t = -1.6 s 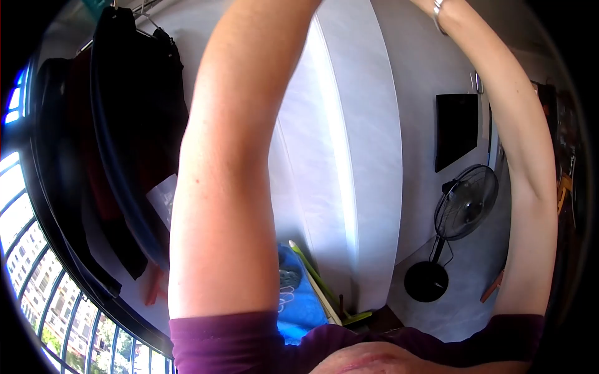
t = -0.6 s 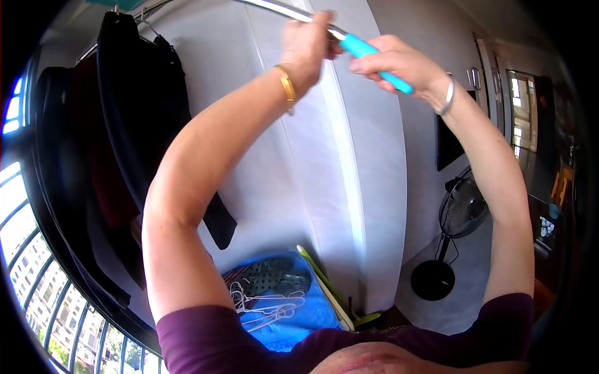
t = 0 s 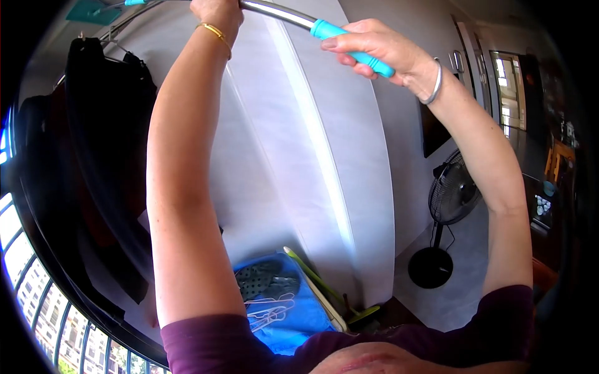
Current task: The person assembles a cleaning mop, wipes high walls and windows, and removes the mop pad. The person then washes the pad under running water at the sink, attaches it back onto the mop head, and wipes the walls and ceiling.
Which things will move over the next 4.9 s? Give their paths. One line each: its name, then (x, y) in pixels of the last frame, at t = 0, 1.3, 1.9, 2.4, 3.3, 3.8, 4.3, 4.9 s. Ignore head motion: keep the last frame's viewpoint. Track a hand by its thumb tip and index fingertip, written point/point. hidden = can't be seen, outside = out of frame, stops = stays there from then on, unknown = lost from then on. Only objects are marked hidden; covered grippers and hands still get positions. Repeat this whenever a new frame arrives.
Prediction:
turquoise flat mop with steel pole: (248, 5) (270, 4) (227, 27) (296, 168) (372, 268) (314, 197) (238, 148) (194, 81)
left hand: outside (308, 8)/(306, 14) (283, 47)/(273, 49) (222, 66)/(217, 65) (319, 194)/(312, 178) (263, 129)/(256, 125) (270, 185)/(244, 166) (224, 103)/(201, 90)
right hand: (327, 47)/(330, 55) (386, 109)/(400, 114) (362, 164)/(360, 149) (382, 304)/(386, 295) (427, 355)/(431, 353) (402, 337)/(405, 333) (335, 310)/(340, 304) (296, 239)/(306, 224)

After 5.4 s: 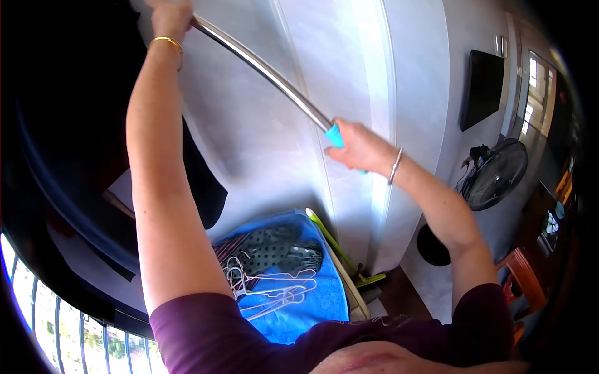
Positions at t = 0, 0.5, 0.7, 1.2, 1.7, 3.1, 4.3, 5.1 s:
turquoise flat mop with steel pole: (201, 24) (251, 29) (308, 72) (350, 180) (289, 175) (409, 229) (284, 221) (387, 253)
left hand: (186, 3)/(157, 2) outside (287, 37)/(260, 2) (382, 212)/(394, 197) (326, 200)/(332, 194) (417, 228)/(422, 212) (285, 217)/(285, 212) (401, 256)/(406, 249)
right hand: (328, 148)/(337, 136) (383, 160)/(386, 147) (408, 215)/(411, 206) (438, 313)/(440, 307) (431, 283)/(431, 278) (539, 273)/(539, 266) (489, 167)/(482, 156) (516, 327)/(518, 321)

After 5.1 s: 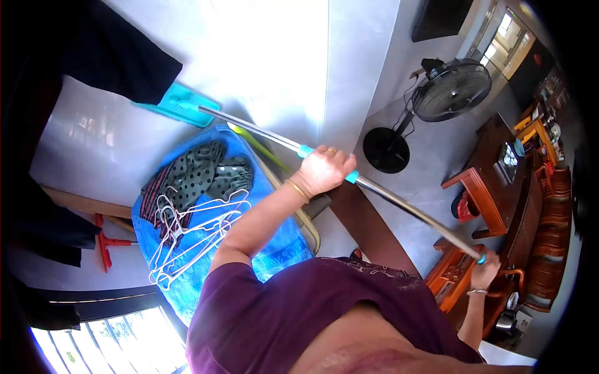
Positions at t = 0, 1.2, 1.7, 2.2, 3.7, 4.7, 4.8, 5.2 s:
turquoise flat mop with steel pole: (328, 164) (376, 190) (354, 40) outside (382, 296) (386, 289) (392, 285) (422, 261)
left hand: (344, 167)/(349, 159) (403, 225)/(410, 221) (384, 50)/(389, 49) outside (207, 215)/(233, 139) (344, 194)/(331, 155) (356, 194)/(358, 150) (446, 254)/(452, 224)
right hand: (484, 258)/(485, 252) (384, 279)/(388, 279) (376, 235)/(381, 229) (376, 210)/(381, 207) (378, 292)/(378, 288) (372, 290)/(367, 285) (373, 288)/(371, 282) (397, 267)/(400, 262)

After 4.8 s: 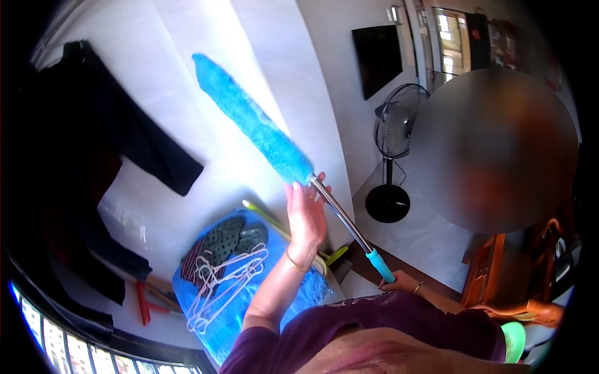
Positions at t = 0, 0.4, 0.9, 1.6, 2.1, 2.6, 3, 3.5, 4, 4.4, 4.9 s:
turquoise flat mop with steel pole: (380, 266) (401, 240) (423, 287) (457, 275) (463, 237) (485, 210) (512, 127) (520, 126) (510, 131) (514, 136) (517, 118)
black pedestal fan: (397, 122) (397, 122) (397, 122) (397, 122) (397, 122) (397, 122) (397, 122) (410, 123) (402, 125) (397, 124) (397, 134)
left hand: (295, 183)/(298, 169) (397, 211)/(392, 192) (432, 262)/(440, 261) (476, 237)/(481, 235) (485, 175)/(492, 177) (491, 123)/(499, 130) (508, 92)/(507, 82) (427, 106)/(428, 98) (424, 98)/(425, 89) (421, 92)/(418, 86) (421, 99)/(421, 90)
right hand: (383, 291)/(380, 288) (393, 263)/(397, 260) (409, 307)/(419, 289) (441, 300)/(445, 296) (452, 307)/(454, 304) (468, 286)/(471, 287) (490, 208)/(490, 209) (507, 171)/(508, 174) (497, 173)/(498, 175) (499, 173)/(499, 175) (499, 178)/(500, 182)

